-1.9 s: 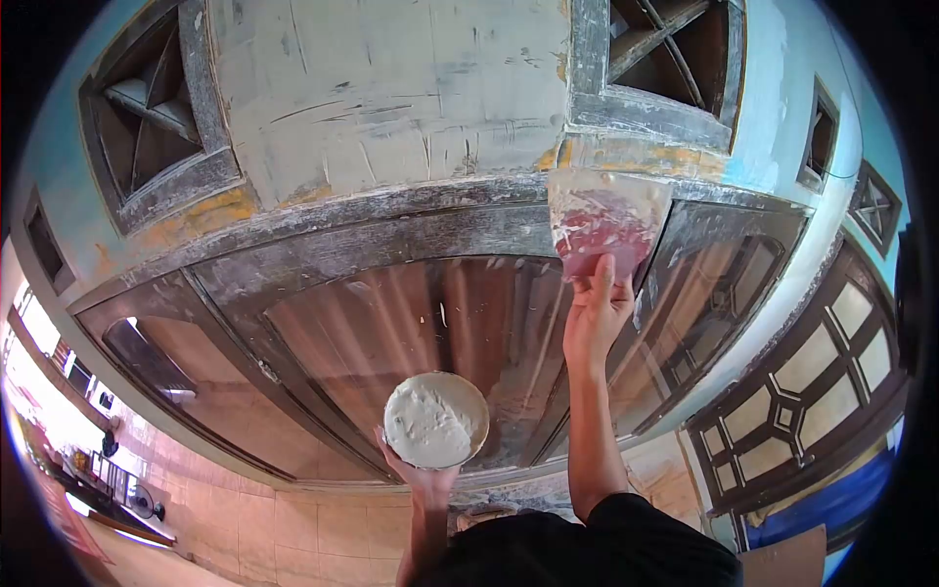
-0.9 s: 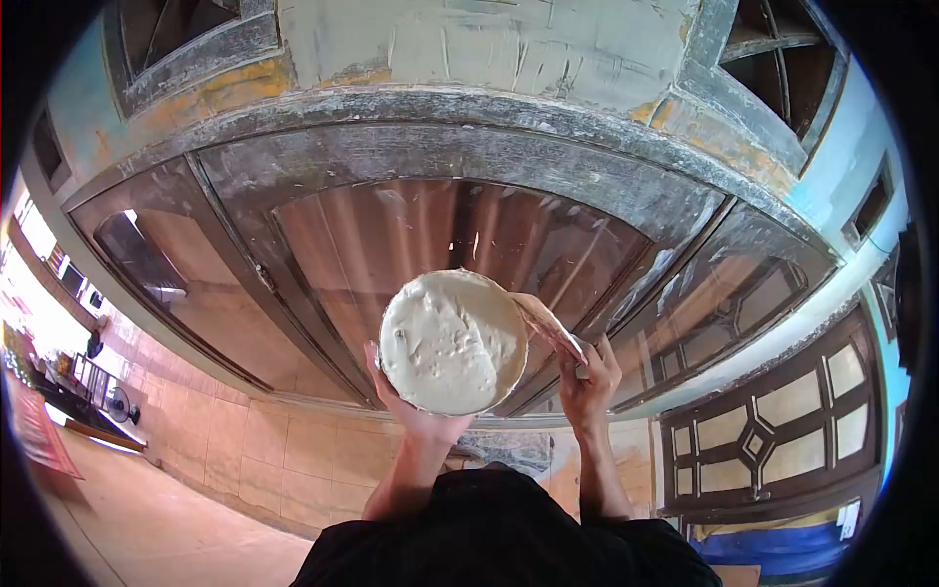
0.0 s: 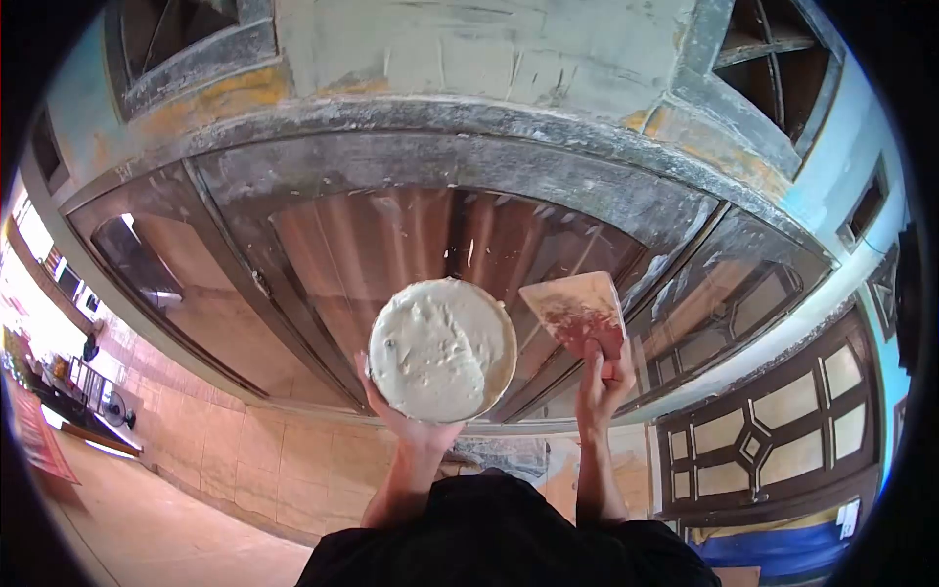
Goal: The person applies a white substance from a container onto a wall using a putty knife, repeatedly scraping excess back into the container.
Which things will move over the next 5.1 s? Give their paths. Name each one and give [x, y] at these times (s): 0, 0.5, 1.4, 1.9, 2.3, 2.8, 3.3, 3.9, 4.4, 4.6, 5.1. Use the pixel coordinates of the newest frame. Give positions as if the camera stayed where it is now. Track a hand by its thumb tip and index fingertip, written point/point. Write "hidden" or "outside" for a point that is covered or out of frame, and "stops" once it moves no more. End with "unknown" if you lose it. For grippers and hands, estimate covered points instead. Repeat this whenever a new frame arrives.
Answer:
round container of white putty: [443, 351] [420, 360] [421, 359] [407, 374] [373, 387] [374, 387] [372, 389] [370, 392] [372, 391] [375, 390] [365, 398]
red putty knife: [581, 314] [633, 134] [662, 181] [539, 146] [438, 97] [453, 76] [429, 93] [410, 156] [373, 115] [372, 138] [353, 157]
left hand: [359, 358]/[411, 318] [342, 374]/[385, 327] [346, 368]/[391, 327] [337, 385]/[376, 342] [308, 410]/[338, 364] [305, 413]/[339, 362] unknown
right hand: [591, 346]/[591, 338] [605, 182]/[611, 160] [633, 216]/[644, 217] [550, 175]/[543, 169] [449, 126]/[439, 126] [462, 107]/[449, 105] [444, 118]/[431, 119] [425, 180]/[411, 176] [395, 141]/[382, 139] [389, 159]/[375, 162] [373, 177]/[356, 180]

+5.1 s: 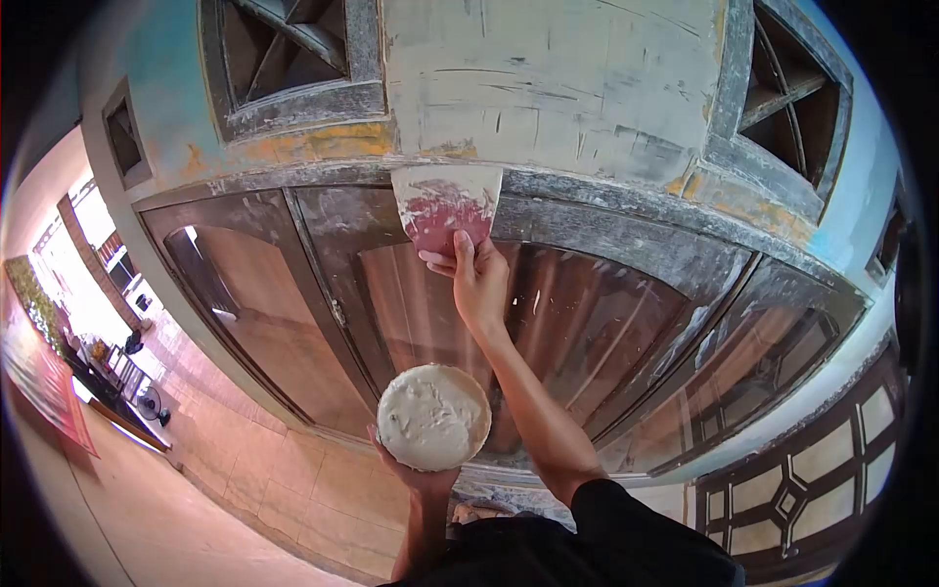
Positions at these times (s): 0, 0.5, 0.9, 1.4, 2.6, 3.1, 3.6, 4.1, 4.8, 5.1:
round container of white putty: [434, 418] [429, 418] [442, 414] hidden [493, 398] [496, 401] [490, 408] [491, 405] [489, 406] [483, 409]
red putty knife: [448, 210] [454, 155] [499, 168] [561, 156] [662, 174] [637, 185] [614, 230] [631, 211] [614, 229] [599, 224]
right hand: [465, 228]/[448, 229] [469, 178]/[453, 174] [516, 196]/[500, 191] [586, 183]/[566, 186] [680, 208]/[661, 202] [655, 209]/[636, 202] [634, 250]/[615, 247] [648, 236]/[629, 235] [633, 246]/[616, 243] [615, 237]/[598, 235]

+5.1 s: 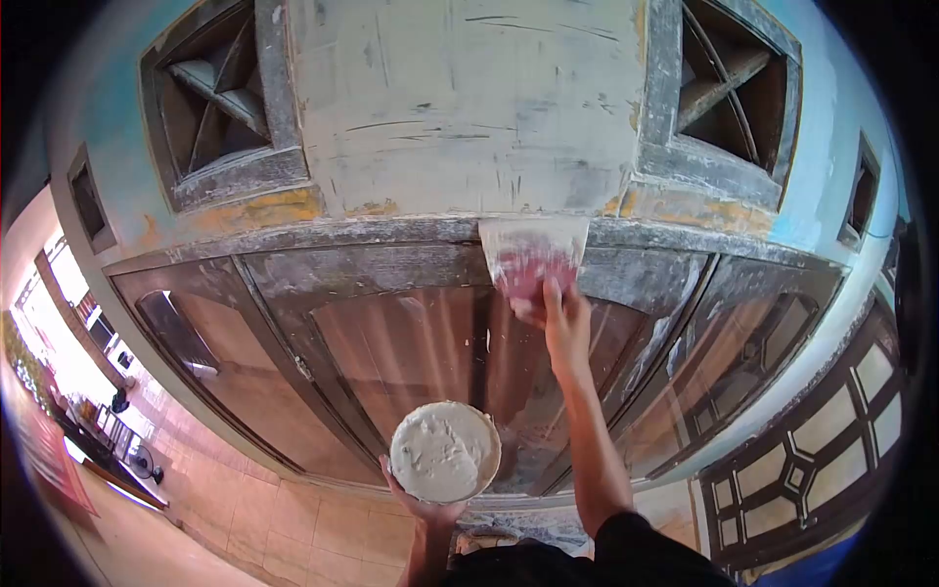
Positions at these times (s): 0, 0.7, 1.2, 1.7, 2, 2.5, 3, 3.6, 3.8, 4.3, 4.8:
round container of white putty: [445, 452] [425, 458] [417, 460] [422, 452] [467, 440] [515, 437] [525, 445] [512, 438] [503, 433] stops
red putty knife: [534, 258] [468, 230] [474, 232] [522, 323] [560, 361] [573, 421] [542, 427] [556, 395] [564, 417] [554, 429] [548, 426]
left hand: [382, 461]/[418, 430] [364, 469]/[400, 434] [356, 474]/[390, 438] [360, 464]/[395, 429] [404, 442]/[448, 415] [450, 433]/[502, 408] [469, 427]/[517, 408] [450, 432]/[494, 410] [441, 435]/[486, 407] [441, 433]/[484, 404] [438, 434]/[480, 402]
right hand: [551, 270]/[535, 269] [495, 252]/[479, 247] [498, 256]/[485, 252] [528, 350]/[522, 344] [596, 367]/[587, 360] [599, 411]/[597, 407] [563, 409]/[565, 393] [580, 383]/[583, 379] [587, 407]/[589, 400] [572, 424]/[574, 413] [566, 423]/[569, 409]

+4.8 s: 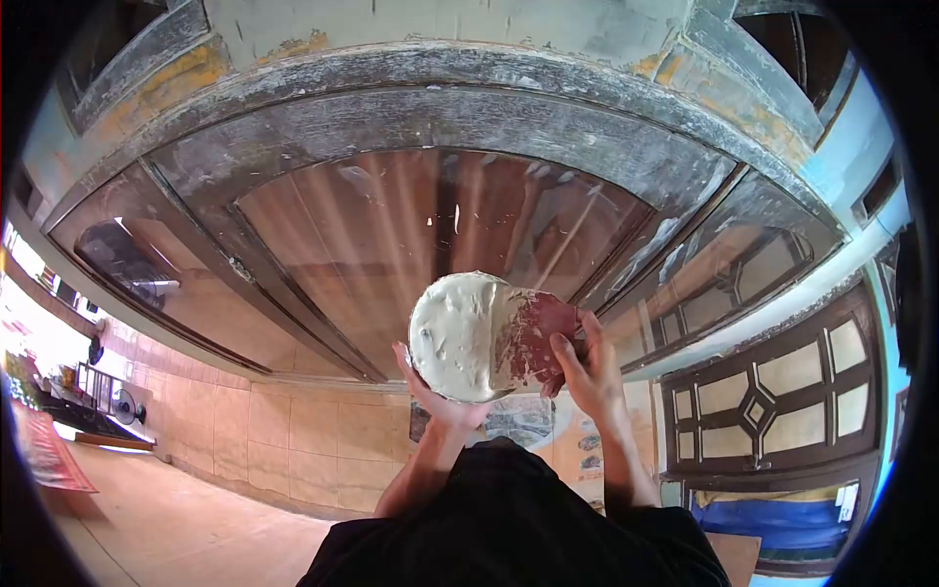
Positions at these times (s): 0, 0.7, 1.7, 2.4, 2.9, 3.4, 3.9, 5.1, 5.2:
round container of white putty: [471, 338] [471, 339] hidden [466, 347] [461, 345] [451, 342] [432, 344] [425, 322] [425, 324]
red putty knife: [533, 338] [535, 310] [535, 326] [511, 368] [535, 314] [512, 333] [490, 356] [474, 290] [483, 308]
right hand: [556, 336]/[558, 316] [562, 348]/[575, 335] [566, 354]/[564, 347] [559, 391]/[540, 367] [570, 337]/[540, 340] [569, 323]/[521, 330] [534, 338]/[516, 321] [512, 315]/[512, 308] [516, 323]/[522, 315]

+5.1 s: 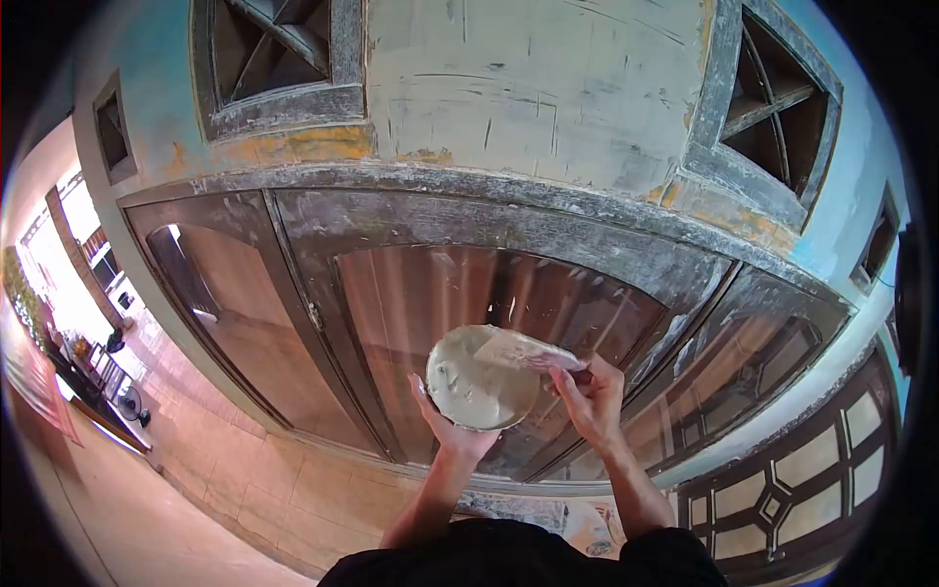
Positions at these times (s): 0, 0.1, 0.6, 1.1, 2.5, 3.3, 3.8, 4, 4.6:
round container of white putty: [483, 377] [483, 378] [479, 380] hidden [453, 388] [461, 389] stops
red putty knife: [525, 354] [531, 366] [526, 377] [529, 376] outside outside outside outside [429, 7]
right hand: [551, 373]/[551, 370] [554, 379]/[559, 374] [551, 390]/[564, 382] [568, 390]/[564, 374] outside outside outside/[555, 6] outside outside

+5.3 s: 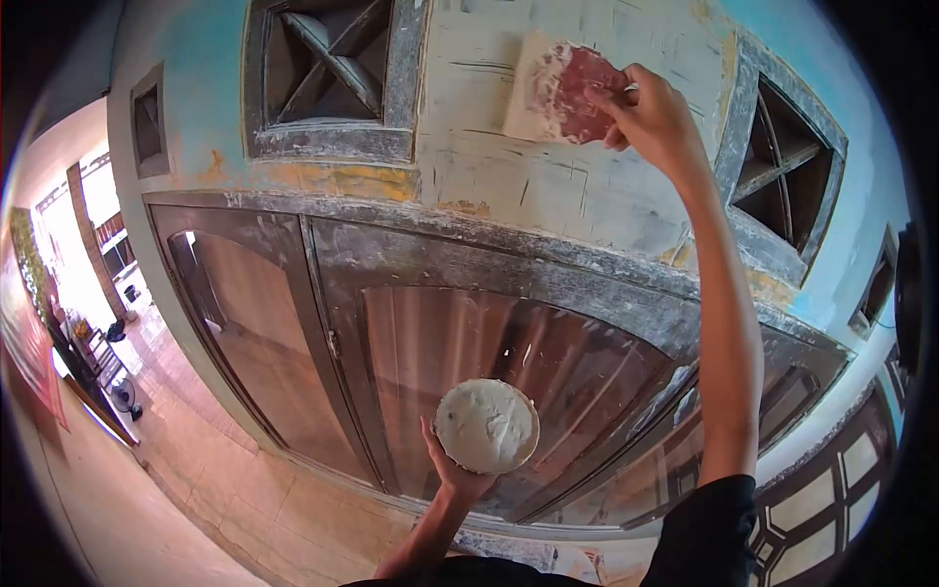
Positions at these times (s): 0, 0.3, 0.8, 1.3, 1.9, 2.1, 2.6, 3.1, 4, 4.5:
red putty knife: [562, 92] [478, 90] [486, 104] [513, 106] [520, 94] [565, 106] [592, 110] [647, 113] [652, 123] [521, 92]
right hand: [586, 89]/[612, 100] [496, 82]/[525, 81] [505, 97]/[536, 96] [533, 101]/[561, 106] [541, 93]/[572, 96] [590, 105]/[617, 107] [612, 104]/[638, 111] [663, 106]/[683, 111] [677, 126]/[697, 133] [545, 90]/[574, 83]

